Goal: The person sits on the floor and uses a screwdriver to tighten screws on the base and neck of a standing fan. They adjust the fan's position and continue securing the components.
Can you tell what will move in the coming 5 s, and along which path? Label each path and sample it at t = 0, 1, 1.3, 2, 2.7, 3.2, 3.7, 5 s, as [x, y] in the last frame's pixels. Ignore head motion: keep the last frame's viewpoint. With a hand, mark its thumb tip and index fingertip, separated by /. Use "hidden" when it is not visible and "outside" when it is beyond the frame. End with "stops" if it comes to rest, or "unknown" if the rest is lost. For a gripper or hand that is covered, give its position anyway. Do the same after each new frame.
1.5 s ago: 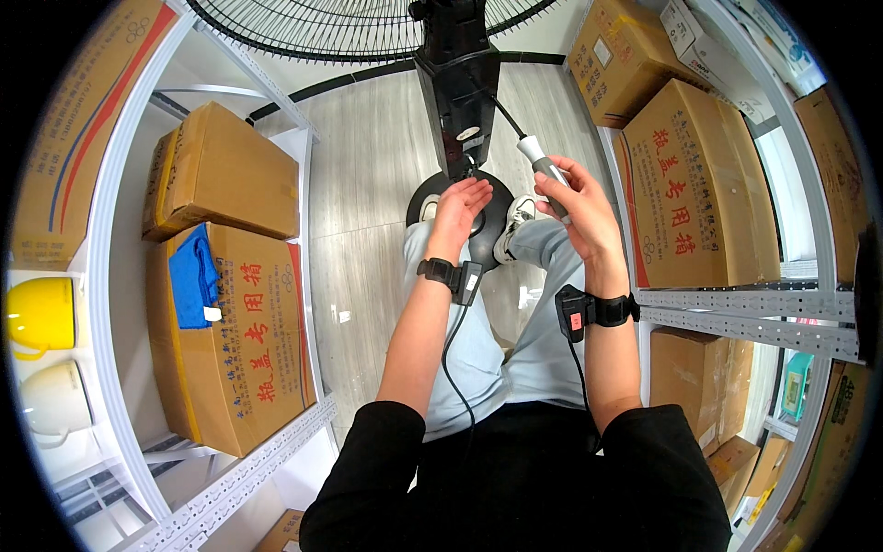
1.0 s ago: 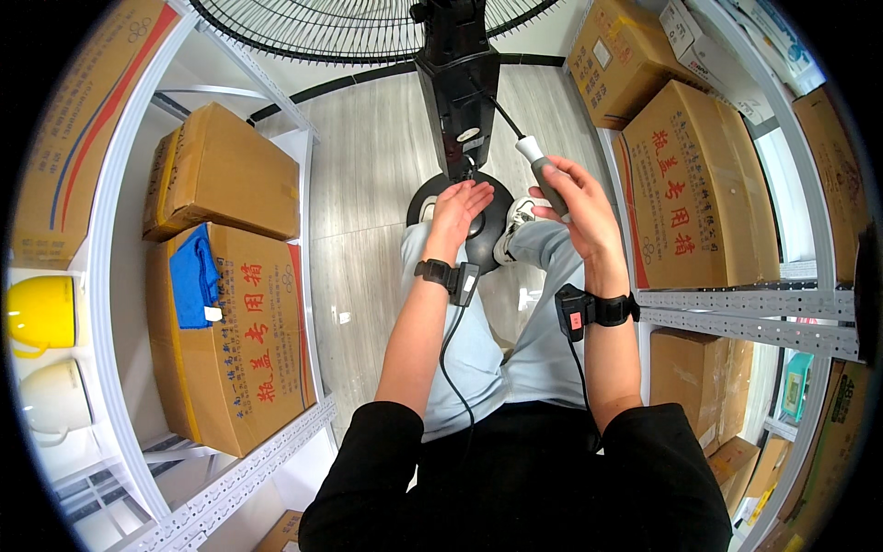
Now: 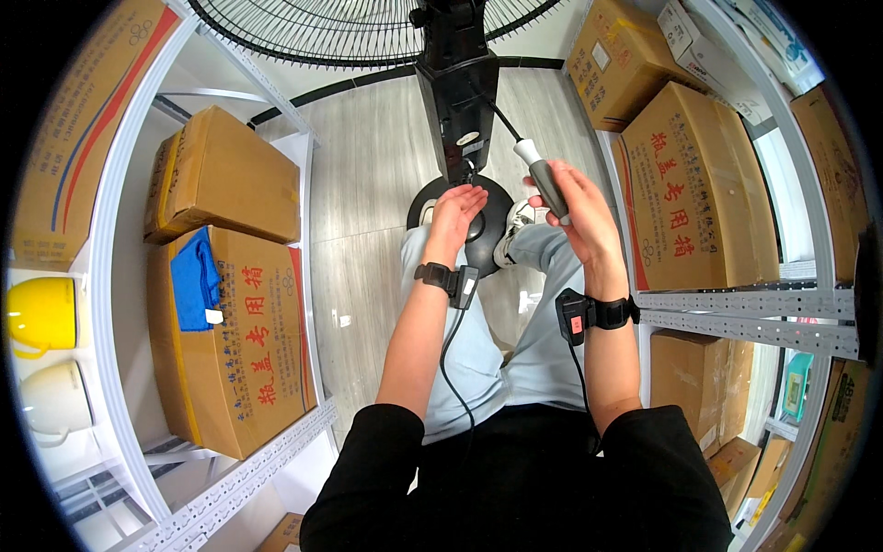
screwdriver with gray and white handle: [533, 159] [533, 156] [533, 156] [533, 155] [531, 155] [533, 153] [544, 168] [526, 236]
right hand: [550, 169]/[540, 165] [550, 165]/[544, 162] [553, 167]/[544, 163] [555, 164]/[542, 165] [549, 168]/[540, 167] [563, 162]/[543, 163] [556, 189]/[554, 180] [534, 255]/[541, 236]

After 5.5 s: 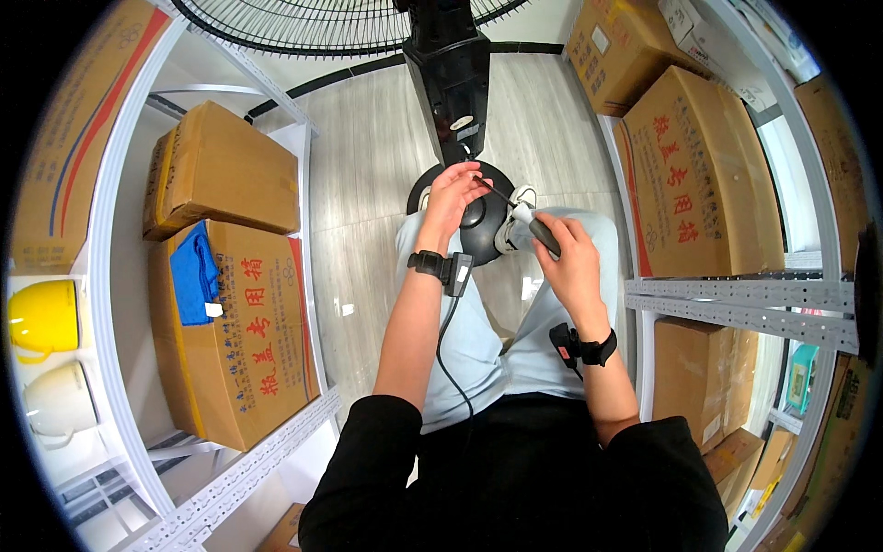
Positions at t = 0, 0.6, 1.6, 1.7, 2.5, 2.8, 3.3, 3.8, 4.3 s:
screwdriver with gray and white handle: [527, 218] [553, 136] [506, 93] stops
right hand: [542, 242]/[543, 215] [570, 183]/[586, 145] [523, 129]/[545, 99] [522, 129]/[546, 99] [520, 133]/[550, 98] [515, 131]/[544, 94] [523, 121]/[544, 87] [513, 129]/[549, 91] [518, 128]/[547, 90]

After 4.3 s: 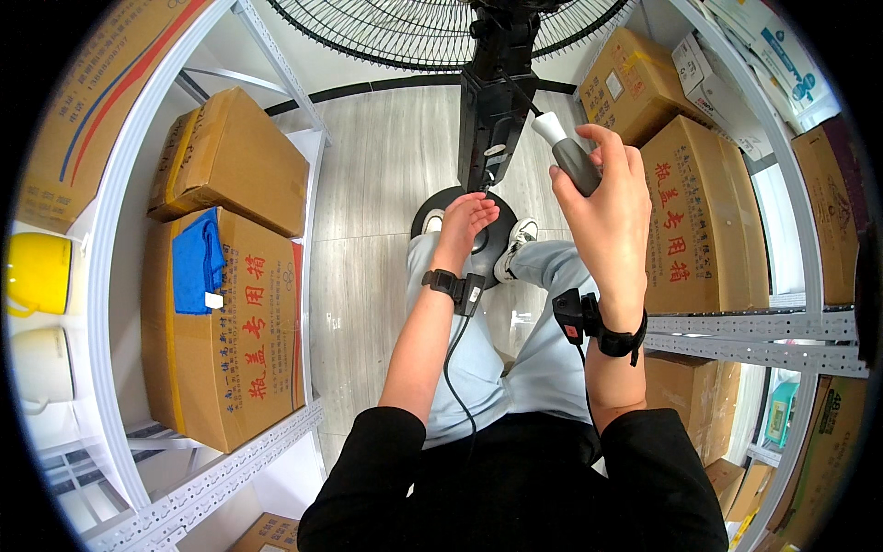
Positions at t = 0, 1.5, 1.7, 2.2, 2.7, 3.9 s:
left hand: [476, 201]/[483, 195] [474, 199]/[482, 195] [473, 200]/[481, 195] [474, 199]/[481, 195] [474, 200]/[482, 196] [530, 96]/[488, 60]

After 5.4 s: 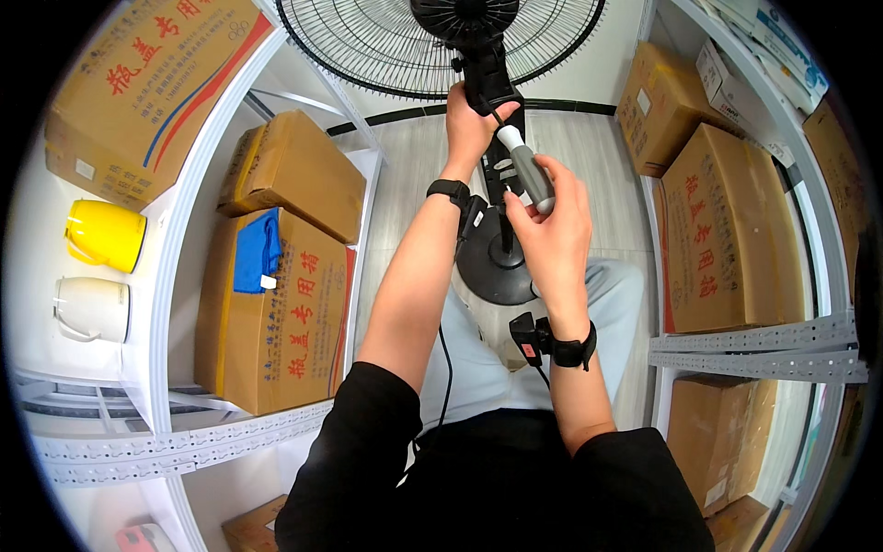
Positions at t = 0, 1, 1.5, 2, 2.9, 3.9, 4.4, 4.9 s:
screwdriver with gray and white handle: [515, 144] [516, 141] [514, 142] [514, 142] [542, 135] [542, 129] [543, 128] [568, 187]
right hand: [524, 186]/[547, 162] [532, 180]/[556, 157] [524, 178]/[548, 156] [519, 173]/[539, 152] [547, 166]/[561, 145] [545, 155]/[565, 140] [554, 153]/[569, 142] [577, 207]/[591, 197]

